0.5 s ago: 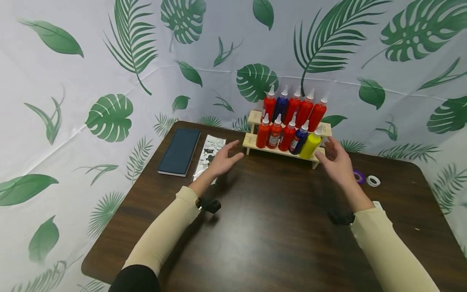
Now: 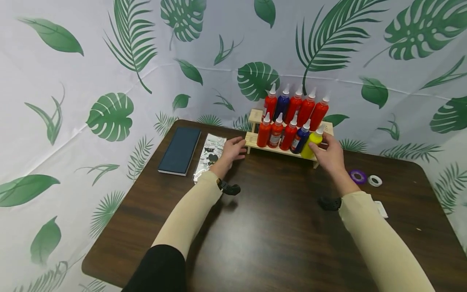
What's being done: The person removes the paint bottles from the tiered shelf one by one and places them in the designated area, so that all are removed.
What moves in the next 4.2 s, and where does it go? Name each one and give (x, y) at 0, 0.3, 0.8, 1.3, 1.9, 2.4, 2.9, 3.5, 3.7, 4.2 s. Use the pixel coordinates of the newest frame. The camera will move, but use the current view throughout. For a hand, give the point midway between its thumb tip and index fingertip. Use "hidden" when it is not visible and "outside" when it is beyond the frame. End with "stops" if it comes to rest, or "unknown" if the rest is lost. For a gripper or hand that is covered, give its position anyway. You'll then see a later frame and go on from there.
yellow paint bottle: (312, 144) (312, 143) (312, 143) (320, 153) (330, 174) (329, 173) (332, 170) stops
right hand: (317, 137) (317, 137) (316, 137) (326, 147) (336, 171) (337, 164) (329, 130) (305, 131) (306, 132) (309, 132)

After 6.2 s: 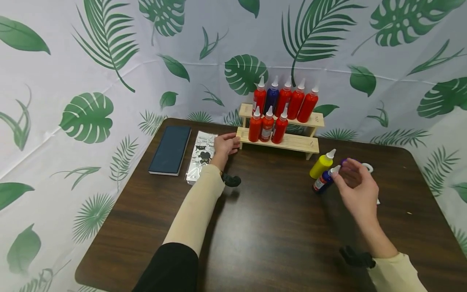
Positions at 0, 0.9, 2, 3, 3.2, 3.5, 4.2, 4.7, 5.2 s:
red paint bottle: (279, 129) (279, 127) (297, 144) (331, 192) stops
right hand: (340, 165) (288, 122) (302, 141) (338, 189) (340, 187) (350, 174) (275, 126) (270, 122) (272, 129)

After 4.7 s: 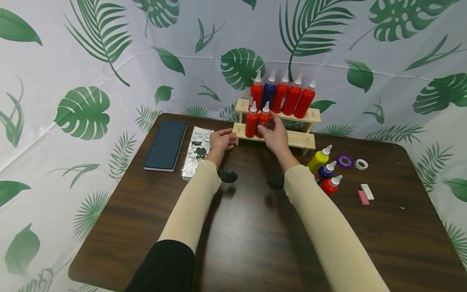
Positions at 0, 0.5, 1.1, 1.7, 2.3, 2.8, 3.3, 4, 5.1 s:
orange-red paint bottle: (264, 121) (266, 128) (285, 168) (313, 200) (332, 205) (331, 204) stops
orange-red paint bottle: (251, 122) (251, 122) (251, 122) (251, 122) (251, 122) (251, 122) (251, 122) (251, 122) (277, 143)
right hand: (267, 118) (269, 125) (288, 166) (316, 198) (337, 202) (338, 201) (326, 172) (261, 120) (281, 137)

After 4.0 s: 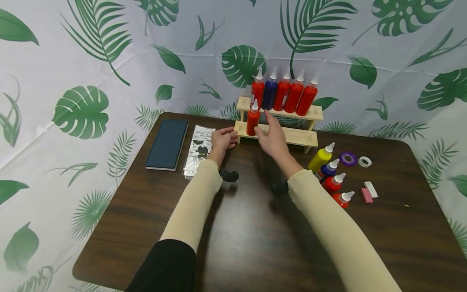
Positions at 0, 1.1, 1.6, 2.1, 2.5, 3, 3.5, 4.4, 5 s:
orange-red paint bottle: (252, 121) (279, 141) (301, 155) stops
red paint bottle: (306, 98) (306, 98) (306, 98) (306, 98) (306, 98) (306, 98) (306, 98) (310, 98) (313, 132)
right hand: (262, 118) (283, 136) (305, 150) (308, 152) (311, 144) (330, 87) (321, 88) (317, 90) (321, 124)

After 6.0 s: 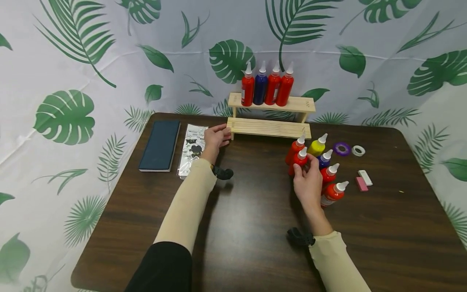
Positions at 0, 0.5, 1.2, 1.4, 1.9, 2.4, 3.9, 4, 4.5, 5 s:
red paint bottle: (285, 88) (285, 88) (285, 88) (285, 88) (285, 88) (287, 91) (304, 176) stops
right hand: (303, 159) (306, 156) (300, 94) (295, 84) (293, 79) (293, 83) (311, 173) stops

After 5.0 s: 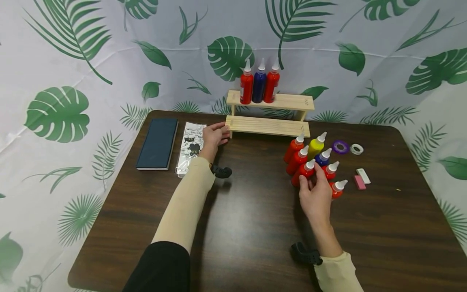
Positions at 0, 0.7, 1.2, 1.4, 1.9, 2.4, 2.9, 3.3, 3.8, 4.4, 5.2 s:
red paint bottle: (271, 85) (271, 85) (271, 85) (271, 85) (272, 86) (283, 84) (301, 149) (310, 183) (307, 188) (309, 187) (305, 193)
right hand: (309, 169) (315, 125) (283, 81) (279, 77) (277, 77) (290, 70) (308, 140) (315, 181) (313, 186) (317, 184) (300, 129)

